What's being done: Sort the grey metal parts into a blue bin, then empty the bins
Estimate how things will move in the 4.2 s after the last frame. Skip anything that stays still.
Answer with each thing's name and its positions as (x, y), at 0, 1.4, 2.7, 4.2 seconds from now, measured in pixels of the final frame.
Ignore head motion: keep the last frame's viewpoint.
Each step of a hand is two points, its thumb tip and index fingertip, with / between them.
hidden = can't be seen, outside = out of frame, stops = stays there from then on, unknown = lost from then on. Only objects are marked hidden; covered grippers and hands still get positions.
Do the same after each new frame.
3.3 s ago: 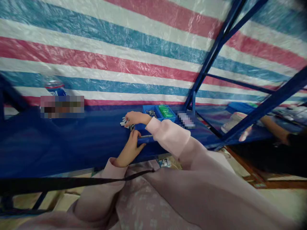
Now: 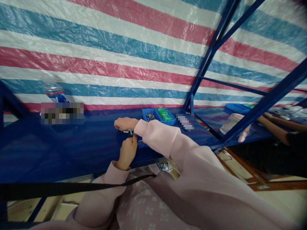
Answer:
right hand: (122, 129)/(119, 131) (112, 141)/(112, 141) (142, 138)/(140, 140) (119, 134)/(116, 137)

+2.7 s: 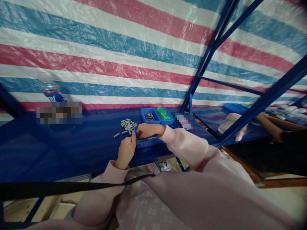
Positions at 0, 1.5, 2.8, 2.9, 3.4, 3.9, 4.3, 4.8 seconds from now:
large blue plastic bin: (149, 139) (143, 142) (149, 137) (149, 137) (146, 139) (144, 141) (145, 139) (150, 137)
small grey metal part: (125, 132) (125, 132) (125, 132) (125, 132) (125, 132) (129, 130) (133, 128) (137, 126)
right hand: (140, 138)/(139, 140) (118, 134)/(115, 136) (148, 135)/(142, 138) (147, 133)/(141, 136) (126, 129)/(120, 131) (125, 132)/(120, 134) (125, 131)/(120, 133) (145, 127)/(141, 128)

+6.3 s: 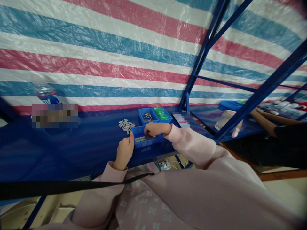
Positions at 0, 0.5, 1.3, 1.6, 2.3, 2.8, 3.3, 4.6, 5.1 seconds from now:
large blue plastic bin: (147, 136) (143, 138) (142, 141) (142, 140) (147, 136) (147, 136) (147, 136) (147, 136) (143, 138)
small grey metal part: hidden hidden hidden hidden (147, 129) (150, 134) (152, 136) hidden hidden
right hand: (151, 133)/(146, 136) (125, 132)/(124, 129) (122, 136)/(124, 134) (119, 138)/(120, 137) (149, 131)/(149, 130) (152, 135)/(151, 135) (154, 134)/(152, 135) (144, 124)/(142, 125) (131, 129)/(129, 126)

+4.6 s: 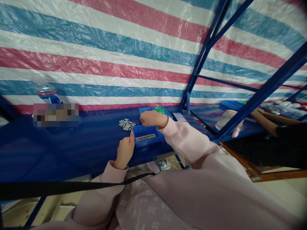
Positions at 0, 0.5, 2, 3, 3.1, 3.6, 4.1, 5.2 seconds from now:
small grey metal part: hidden hidden hidden (118, 134) (118, 134) (130, 124) (143, 133) hidden
right hand: (145, 124)/(143, 124) (131, 128)/(130, 126) (127, 130)/(126, 127) (119, 136)/(119, 133) (119, 135)/(119, 133) (132, 125)/(132, 124) (144, 133)/(143, 132) (125, 131)/(122, 132)

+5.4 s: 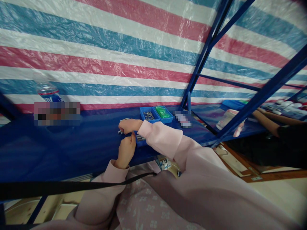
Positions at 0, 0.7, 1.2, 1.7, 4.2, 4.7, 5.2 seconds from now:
large blue plastic bin: (144, 138) (146, 137) (149, 136) (149, 136) hidden hidden (150, 134)
small grey metal part: (124, 131) (123, 125) (139, 130) hidden hidden hidden hidden
small grey metal part: (120, 132) (120, 132) (120, 132) (120, 132) hidden (113, 142) (113, 122)
right hand: (127, 132)/(123, 133) (128, 128)/(126, 129) (143, 130)/(141, 130) (146, 131)/(143, 132) unknown

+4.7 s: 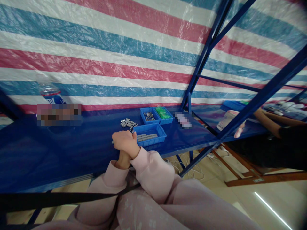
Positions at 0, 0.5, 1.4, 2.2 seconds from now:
small grey metal part: (113, 142) (114, 123) (150, 133) hidden
right hand: (117, 144)/(111, 145) (116, 126)/(116, 124) (154, 133)/(150, 132) (153, 132)/(147, 134)

